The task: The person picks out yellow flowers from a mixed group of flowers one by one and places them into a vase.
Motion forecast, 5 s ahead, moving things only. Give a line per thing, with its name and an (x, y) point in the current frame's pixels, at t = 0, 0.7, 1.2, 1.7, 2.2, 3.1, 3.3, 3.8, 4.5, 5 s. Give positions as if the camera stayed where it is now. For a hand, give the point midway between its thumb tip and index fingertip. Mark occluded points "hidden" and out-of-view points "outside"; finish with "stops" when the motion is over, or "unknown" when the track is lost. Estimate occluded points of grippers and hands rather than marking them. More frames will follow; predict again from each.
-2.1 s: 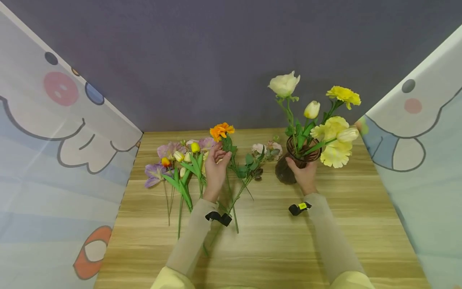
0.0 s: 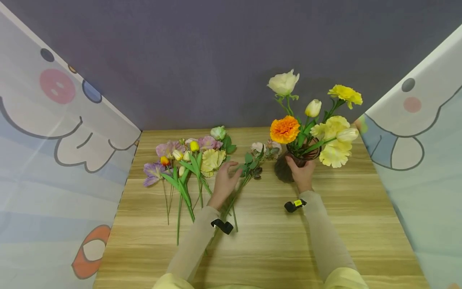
pale yellow ruffled iris: (212, 161) (212, 161) (213, 160) (215, 159) (215, 140) (219, 117) (226, 114) (251, 124) (272, 129) (272, 129)
left hand: (240, 167) (224, 176) (219, 179) (221, 178) (225, 164) (247, 136) (257, 133) (275, 138) (283, 153) (261, 174)

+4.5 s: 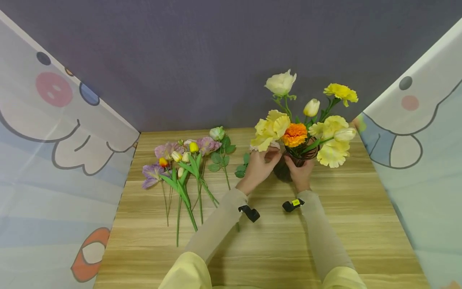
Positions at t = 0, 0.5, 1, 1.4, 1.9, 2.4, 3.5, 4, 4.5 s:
bright yellow tulip: (193, 148) (193, 148) (193, 148) (193, 148) (193, 148) (194, 148) (198, 139) (205, 128) (198, 109)
left hand: (282, 154) (261, 174) (232, 179) (206, 185) (196, 191) (195, 190) (204, 187) (214, 179) (232, 160)

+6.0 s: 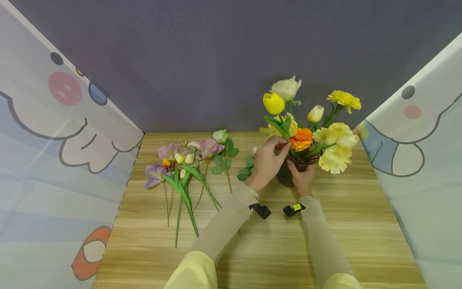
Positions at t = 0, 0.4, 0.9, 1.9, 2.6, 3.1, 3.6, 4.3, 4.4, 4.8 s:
bright yellow tulip: (274, 104) (276, 114) (279, 112) (289, 127) stops
left hand: (292, 145) (295, 152) (287, 132) (276, 160) (212, 178) (181, 192) (178, 194) (175, 197) stops

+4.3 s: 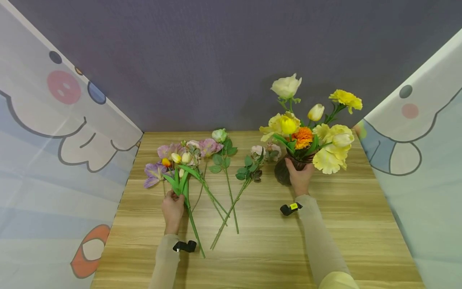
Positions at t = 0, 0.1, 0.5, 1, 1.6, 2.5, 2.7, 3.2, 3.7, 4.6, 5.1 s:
white and yellow tulip: (176, 158) (176, 158) (177, 158) (176, 156) (177, 137) (217, 137) (221, 145) (221, 145) (221, 145) (189, 97) (222, 84)
cream tulip: (186, 158) (186, 158) (186, 158) (186, 156) (188, 137) (223, 144) (231, 153) stops
left hand: (174, 196) (175, 194) (176, 197) (178, 198) (181, 183) (204, 180) (208, 183) (226, 185) (228, 185) (245, 140) (269, 132)

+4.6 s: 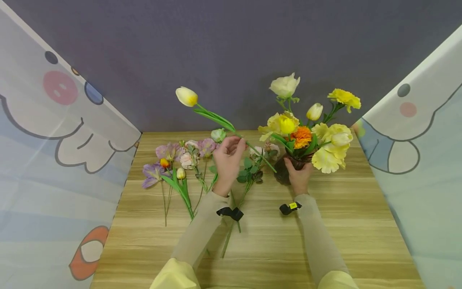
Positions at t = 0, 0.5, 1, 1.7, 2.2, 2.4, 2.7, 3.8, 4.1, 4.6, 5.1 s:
white and yellow tulip: (187, 97) (220, 84) (200, 96) (254, 110) stops
cream tulip: (230, 154) (230, 154) (230, 154) (230, 154) (230, 154) (230, 154) (230, 154) (230, 154) (236, 158) (238, 159) (240, 152)
left hand: (243, 140) (268, 132) (270, 129) (287, 143) (289, 152) (282, 163) (267, 174) (219, 182) (218, 182) (220, 181) (222, 178)

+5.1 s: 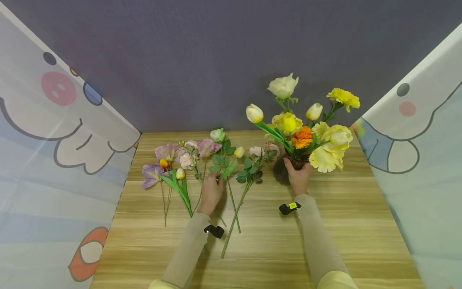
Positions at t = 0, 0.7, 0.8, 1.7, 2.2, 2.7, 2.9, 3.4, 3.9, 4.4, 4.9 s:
cream tulip: (239, 153) (237, 132) (235, 129) (177, 122) (190, 120) (231, 118) (255, 121) (271, 134) stops
left hand: (222, 178) (222, 165) (223, 163) (223, 142) (238, 135) (262, 138) (275, 142) (287, 150) (279, 163) (243, 179) (191, 194)
right hand: (294, 153) (294, 153) (294, 153) (293, 154) (293, 154) (293, 154) (292, 155) (291, 156) (292, 157) (296, 167) (291, 162)

